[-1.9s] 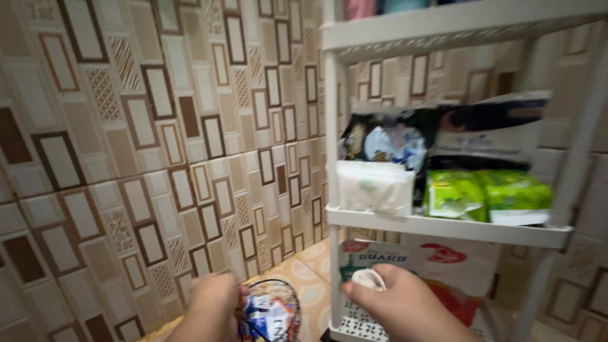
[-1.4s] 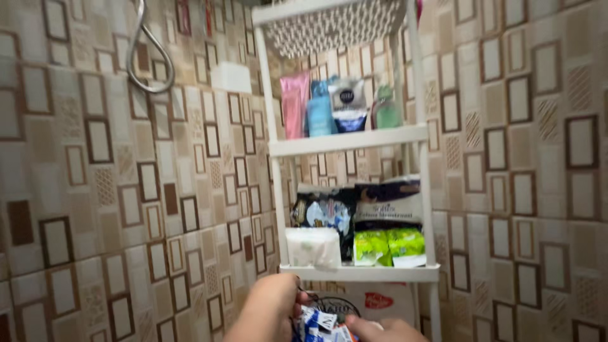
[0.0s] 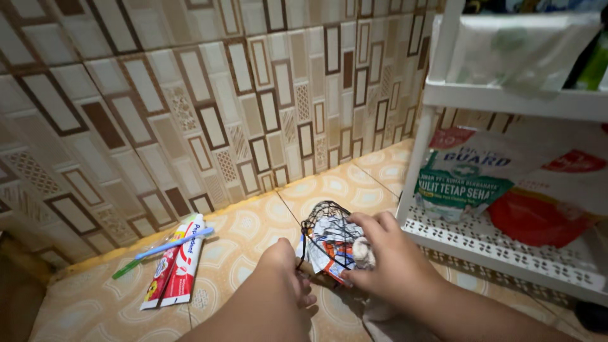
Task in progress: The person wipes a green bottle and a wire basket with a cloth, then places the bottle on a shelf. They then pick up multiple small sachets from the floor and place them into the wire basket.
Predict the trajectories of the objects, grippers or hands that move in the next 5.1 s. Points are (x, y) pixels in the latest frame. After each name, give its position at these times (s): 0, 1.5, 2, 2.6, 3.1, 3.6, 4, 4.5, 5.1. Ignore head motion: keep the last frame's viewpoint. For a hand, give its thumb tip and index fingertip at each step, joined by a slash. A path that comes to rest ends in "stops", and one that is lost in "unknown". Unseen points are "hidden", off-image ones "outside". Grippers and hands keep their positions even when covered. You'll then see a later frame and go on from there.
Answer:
black wire basket with wooden handle: (333, 242) (330, 198) (205, 270) (202, 289) (165, 290) (207, 276) (251, 279) (237, 251) (306, 200)
off-white cloth: (366, 261) (356, 301) (387, 273) (387, 273) (387, 273) (387, 273) (387, 273) (442, 336) (291, 227)
bunch of small sachets: (334, 245) (295, 257) (295, 257) (292, 247) (306, 237) (285, 250) (303, 255) (313, 312) (313, 312)
left hand: (284, 248)/(295, 268) (288, 164)/(300, 182) (211, 235)/(190, 237) (195, 258)/(171, 257) (149, 250)/(124, 251) (191, 248)/(174, 255) (248, 251)/(246, 261) (236, 200)/(236, 214) (333, 148)/(321, 182)
right hand: (345, 278)/(352, 217) (356, 197)/(353, 211) (362, 263)/(376, 250) (267, 299)/(248, 281) (259, 276)/(244, 252) (276, 304)/(278, 283) (320, 285)/(324, 274) (406, 291)/(416, 279) (310, 264)/(307, 244)

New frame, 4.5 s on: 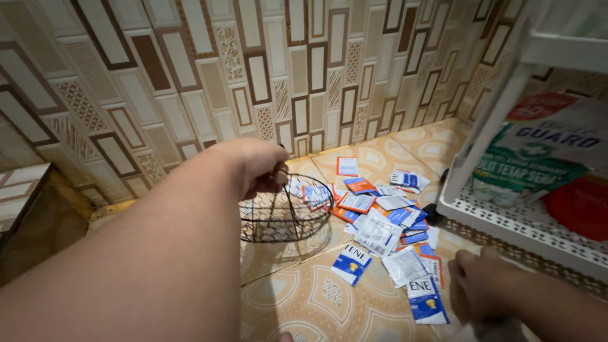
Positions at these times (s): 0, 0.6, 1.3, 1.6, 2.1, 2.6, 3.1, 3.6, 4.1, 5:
black wire basket with wooden handle: (283, 209) (374, 160) (355, 124) (430, 141) (402, 161) (396, 158) (393, 158) (385, 143) (377, 139) (385, 125)
off-white cloth: (489, 318) (374, 180) (421, 203) (403, 164) (387, 129) (439, 193) (402, 196) (404, 162) (387, 183) (411, 169)
left hand: (285, 158)/(285, 172) (417, 104)/(393, 142) (335, 59)/(357, 88) (383, 64)/(409, 92) (358, 68)/(378, 91) (347, 67)/(361, 84) (347, 79)/(358, 98) (342, 68)/(355, 87) (328, 68)/(332, 84) (328, 57)/(347, 73)
right hand: (449, 271)/(459, 260) (370, 227)/(366, 207) (386, 120)/(376, 158) (384, 85)/(391, 78) (351, 127)/(355, 71) (391, 150)/(362, 142) (376, 168)/(344, 144) (393, 186)/(369, 163) (379, 189)/(358, 158) (374, 161)/(361, 158)

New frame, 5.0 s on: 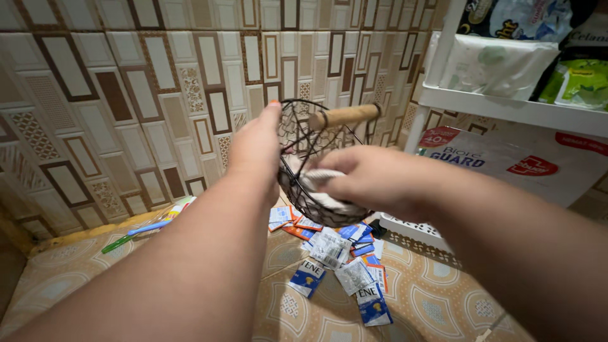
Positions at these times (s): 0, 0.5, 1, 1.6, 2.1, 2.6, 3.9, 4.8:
black wire basket with wooden handle: (323, 157) (325, 155) (322, 160) (319, 160) (314, 156) (331, 143) (330, 149) (317, 155)
off-white cloth: (328, 190) (332, 189) (327, 198) (337, 170) (390, 105) (398, 241) (367, 229) (398, 156)
left hand: (274, 103)/(292, 115) (280, 99)/(285, 111) (278, 102)/(288, 117) (269, 100)/(288, 113) (252, 107)/(258, 122) (284, 83)/(293, 95) (290, 91)/(285, 98) (264, 102)/(267, 112)
right hand: (311, 186)/(302, 184) (350, 206)/(335, 201) (340, 189)/(324, 191) (339, 148)/(325, 145) (423, 87)/(409, 76) (364, 198)/(342, 186) (362, 203)/(350, 193) (427, 91)/(413, 90)

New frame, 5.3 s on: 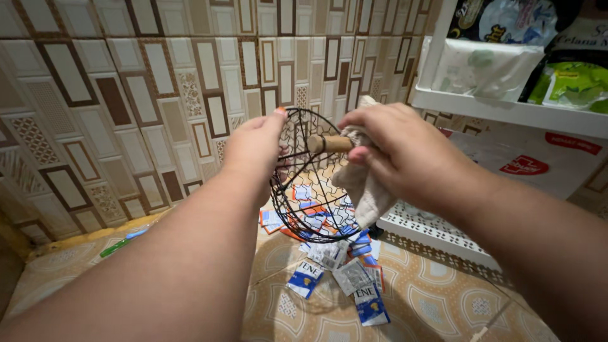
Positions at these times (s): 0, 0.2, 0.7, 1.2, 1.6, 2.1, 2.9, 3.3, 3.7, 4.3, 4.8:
black wire basket with wooden handle: (315, 179) (321, 194) (336, 199) (334, 199) (317, 160) (335, 186) (337, 145) (331, 154) (320, 177) (355, 170) (354, 191)
off-white cloth: (369, 181) (346, 194) (365, 180) (367, 189) (372, 175) (420, 157) (411, 169) (377, 178) (351, 172) (405, 125) (397, 139)
left hand: (283, 111)/(288, 122) (294, 111)/(298, 123) (313, 128)/(313, 147) (304, 132)/(308, 147) (270, 114)/(281, 127) (306, 120)/(328, 136) (278, 104)/(287, 123) (304, 94)/(318, 126) (329, 113)/(344, 134) (328, 87)/(338, 126) (334, 110)/(342, 135)
right hand: (349, 154)/(339, 125) (325, 159)/(309, 123) (339, 161)/(341, 120) (350, 176)/(350, 139) (383, 143)/(364, 143) (398, 104)/(379, 119) (405, 123)/(380, 149) (367, 190)/(384, 142) (359, 162)/(347, 124) (412, 95)/(400, 92) (407, 118)/(397, 115)

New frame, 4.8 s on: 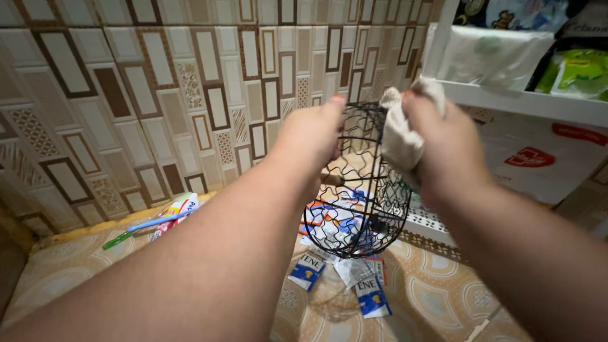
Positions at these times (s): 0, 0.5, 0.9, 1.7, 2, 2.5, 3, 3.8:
black wire basket with wooden handle: (359, 182) (360, 180) (335, 160) (320, 130) (353, 175) (352, 168) (349, 146) (300, 145)
off-white cloth: (404, 128) (391, 125) (399, 135) (388, 152) (417, 120) (426, 121) (419, 152) (393, 144)
left hand: (339, 99)/(347, 125) (328, 100)/(342, 123) (263, 112)/(280, 119) (256, 103)/(270, 114) (330, 91)/(331, 115) (339, 87)/(348, 111) (301, 75)/(313, 93) (245, 138)/(259, 134)
right hand: (415, 106)/(405, 104) (390, 82)/(380, 88) (406, 120)/(399, 110) (400, 148)/(388, 135) (431, 90)/(412, 90) (414, 78)/(402, 94) (418, 123)/(407, 111) (410, 120)/(400, 110)

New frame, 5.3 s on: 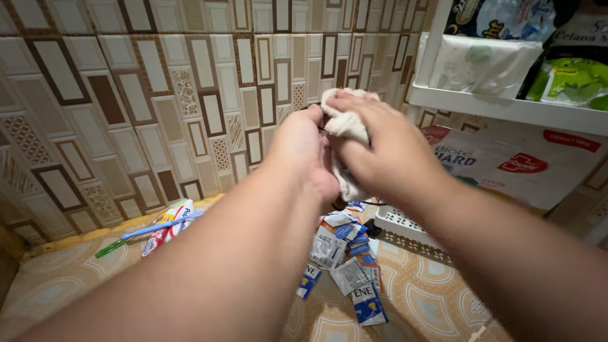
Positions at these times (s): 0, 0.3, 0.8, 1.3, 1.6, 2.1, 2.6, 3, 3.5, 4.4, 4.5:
black wire basket with wooden handle: (333, 161) (336, 128) (384, 160) (361, 184) (353, 158) (324, 123) (360, 120) (313, 114) (334, 111) (355, 169) (358, 173)
off-white cloth: (347, 133) (390, 151) (434, 128) (411, 123) (394, 138) (393, 163) (415, 152) (375, 138) (375, 141) (402, 124) (388, 119)
left hand: (319, 108)/(341, 113) (283, 100)/(302, 96) (338, 96)/(360, 114) (335, 94)/(349, 118) (309, 78)/(322, 98) (250, 87)/(263, 98) (301, 91)/(322, 105) (348, 87)/(383, 112) (374, 106)/(399, 131) (343, 80)/(361, 103) (339, 79)/(351, 107)
right hand: (340, 130)/(329, 100) (400, 125)/(387, 120) (392, 84)/(361, 96) (404, 99)/(379, 97) (399, 101)/(385, 106) (402, 127)/(384, 121) (414, 111)/(392, 115) (371, 123)/(361, 118) (372, 133)/(368, 99) (401, 88)/(388, 87) (388, 84)/(377, 89)

